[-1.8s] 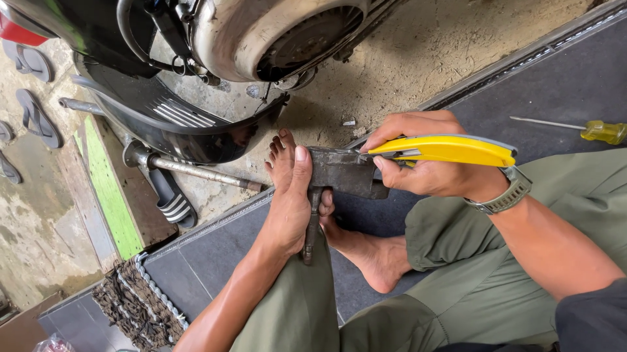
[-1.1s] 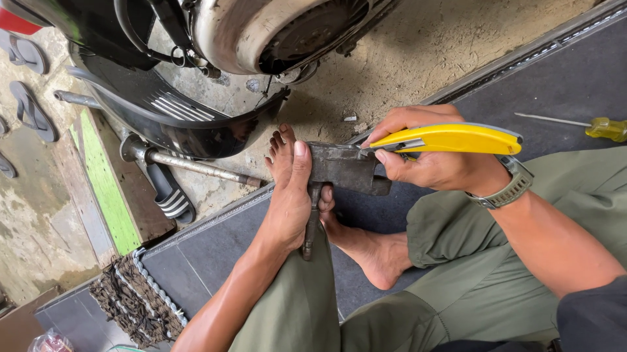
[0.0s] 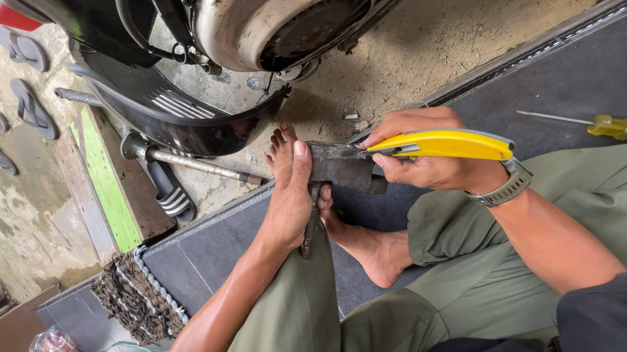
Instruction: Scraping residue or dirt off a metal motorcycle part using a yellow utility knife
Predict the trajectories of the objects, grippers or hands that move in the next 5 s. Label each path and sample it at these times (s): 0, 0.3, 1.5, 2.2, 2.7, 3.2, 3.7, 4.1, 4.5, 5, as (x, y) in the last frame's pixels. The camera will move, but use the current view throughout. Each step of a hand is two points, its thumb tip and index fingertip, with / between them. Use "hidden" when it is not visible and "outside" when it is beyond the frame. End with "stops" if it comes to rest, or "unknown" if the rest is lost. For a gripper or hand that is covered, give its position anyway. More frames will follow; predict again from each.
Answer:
yellow and gray utility knife: (441, 145) (439, 146) (459, 137) (462, 145) (436, 162) (446, 129) (436, 127) (435, 150) (434, 152) (424, 169)
gray metal motorcycle part with shaft: (341, 167) (340, 166) (345, 169) (350, 168) (351, 173) (366, 188) (362, 188) (357, 186) (356, 184) (349, 180)
left hand: (300, 142)/(286, 124) (299, 141)/(286, 120) (301, 141)/(302, 125) (303, 137)/(310, 157) (308, 141)/(334, 201) (327, 150)/(282, 135) (329, 147)/(345, 208) (324, 146)/(340, 207) (322, 147)/(346, 204) (314, 142)/(335, 188)
right hand: (374, 154)/(370, 144) (371, 153)/(366, 146) (385, 146)/(384, 131) (386, 146)/(388, 125) (366, 159)/(361, 146) (378, 162)/(373, 150) (370, 164)/(372, 155) (362, 172)/(378, 162) (362, 171)/(376, 162) (356, 170)/(365, 159)

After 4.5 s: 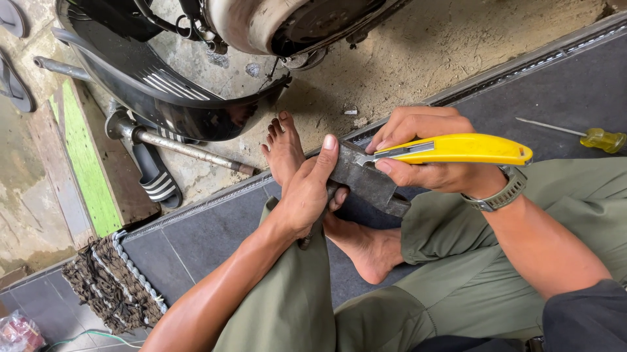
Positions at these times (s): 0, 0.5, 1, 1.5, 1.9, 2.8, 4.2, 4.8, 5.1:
yellow and gray utility knife: (450, 149) (438, 165) (434, 186) (423, 194) (433, 193) (433, 195) (435, 190) (442, 183) (453, 156)
gray metal motorcycle part with shaft: (362, 178) (354, 173) (351, 169) (347, 163) (347, 163) (347, 165) (346, 164) (348, 164) (359, 175)
left hand: (331, 137)/(348, 197) (322, 131)/(339, 180) (322, 138)/(280, 114) (372, 178)/(347, 156) (370, 185)/(346, 160) (378, 184)/(349, 160) (378, 194)/(348, 164) stops
right hand: (374, 163)/(389, 155) (368, 161)/(378, 151) (366, 170)/(386, 161) (368, 168)/(379, 160) (369, 175)/(379, 161) (367, 174)/(377, 162) (365, 167)/(376, 155) (370, 166)/(382, 153) (377, 161)/(387, 154)

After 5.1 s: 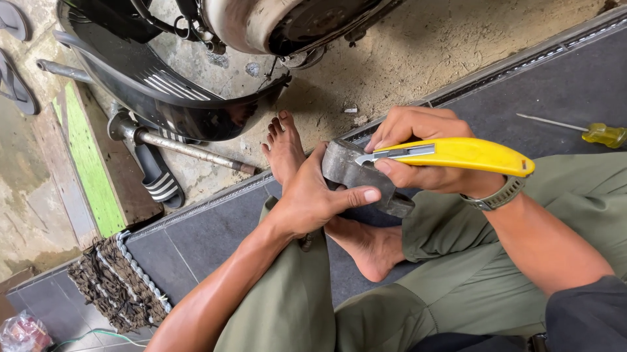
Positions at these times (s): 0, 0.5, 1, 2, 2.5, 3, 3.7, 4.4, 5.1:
yellow and gray utility knife: (451, 153) (436, 150) (443, 144) (438, 149) (438, 151) (444, 149) (451, 146) (442, 147) (435, 176)
gray metal motorcycle part with shaft: (358, 173) (357, 170) (357, 170) (355, 169) (356, 170) (358, 168) (360, 164) (351, 163) (344, 158)
left hand: (378, 190)/(344, 162) (384, 178)/(359, 162) (380, 178)/(355, 162) (382, 177)/(354, 160) (379, 182)/(351, 163) (382, 180)/(354, 159) (388, 169)/(362, 158) (375, 174)/(344, 160) (374, 172)/(340, 163)
right hand: (375, 159)/(385, 151) (368, 154)/(376, 142) (367, 155)/(376, 145) (365, 158)/(372, 145) (364, 159)/(370, 145) (373, 152)/(378, 136) (381, 149)/(379, 129) (374, 164)/(370, 145) (366, 165)/(372, 152)

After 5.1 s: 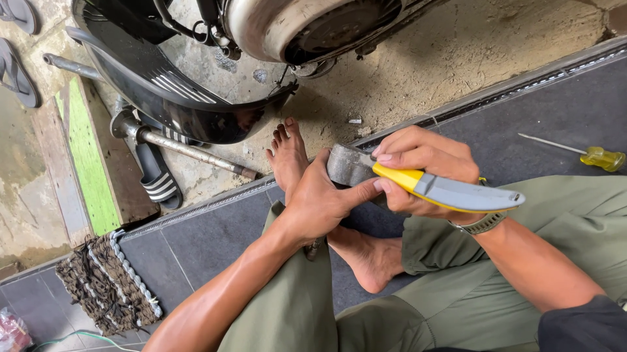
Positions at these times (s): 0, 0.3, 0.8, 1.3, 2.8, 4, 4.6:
yellow and gray utility knife: (444, 191) (446, 189) (455, 164) (453, 156) (452, 165) (439, 164) (439, 166)
gray metal motorcycle part with shaft: (353, 169) (354, 170) (365, 175) (367, 177) (363, 177) (354, 173) (353, 174)
left hand: (383, 184)/(347, 173) (385, 183)/(351, 171) (388, 186)/(357, 169) (395, 186)/(365, 172) (388, 185)/(361, 170) (371, 172)/(346, 175) (378, 168)/(352, 167)
right hand: (376, 176)/(382, 165) (379, 176)/(381, 165) (388, 168)/(389, 158) (390, 170)/(386, 158) (388, 178)/(384, 162) (380, 179)/(374, 162) (379, 180)/(373, 159)

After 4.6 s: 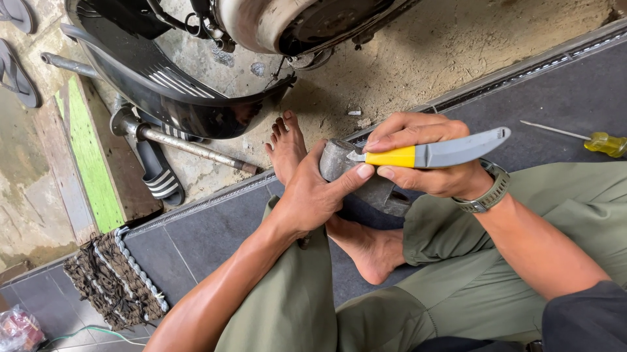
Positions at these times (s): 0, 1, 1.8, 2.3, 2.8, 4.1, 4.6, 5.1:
yellow and gray utility knife: (437, 154) (450, 145) (445, 179) (440, 183) (438, 187) (433, 184) (433, 186) (463, 170)
gray metal motorcycle part with shaft: (351, 164) (359, 168) (351, 160) (347, 157) (346, 156) (342, 153) (342, 153) (358, 159)
left hand: (375, 158)/(350, 157) (388, 176)/(358, 159) (385, 174)/(353, 160) (384, 171)/(354, 158) (385, 170)/(355, 158) (385, 166)/(358, 157) (385, 167)/(358, 158) (382, 172)/(357, 163)
right hand: (377, 169)/(370, 149) (385, 160)/(378, 141) (379, 171)/(380, 154) (375, 169)/(377, 154) (374, 168)/(376, 154) (371, 164)/(371, 148) (371, 166)/(370, 150) (397, 152)/(394, 133)

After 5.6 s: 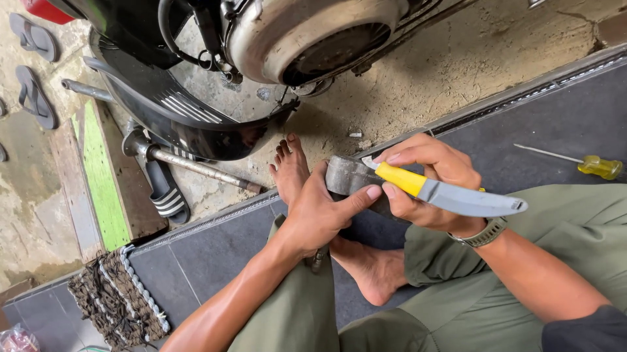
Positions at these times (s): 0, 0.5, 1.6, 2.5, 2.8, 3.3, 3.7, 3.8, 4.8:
yellow and gray utility knife: (447, 195) (432, 188) (416, 215) (417, 217) (416, 222) (421, 217) (419, 216) (417, 222) (422, 217)
left hand: (378, 191)/(356, 183) (376, 191)/(354, 185) (374, 186)/(352, 179) (380, 192)/(360, 175) (373, 198)/(354, 178) (376, 195)/(353, 178) (375, 198)/(352, 178) (374, 198)/(353, 179) (368, 191)/(345, 173)
right hand: (382, 180)/(387, 161) (371, 191)/(376, 175) (363, 199)/(370, 187) (365, 201)/(371, 188) (362, 204)/(369, 191) (367, 200)/(374, 184) (368, 203)/(372, 187) (363, 207)/(368, 193) (368, 198)/(376, 185)

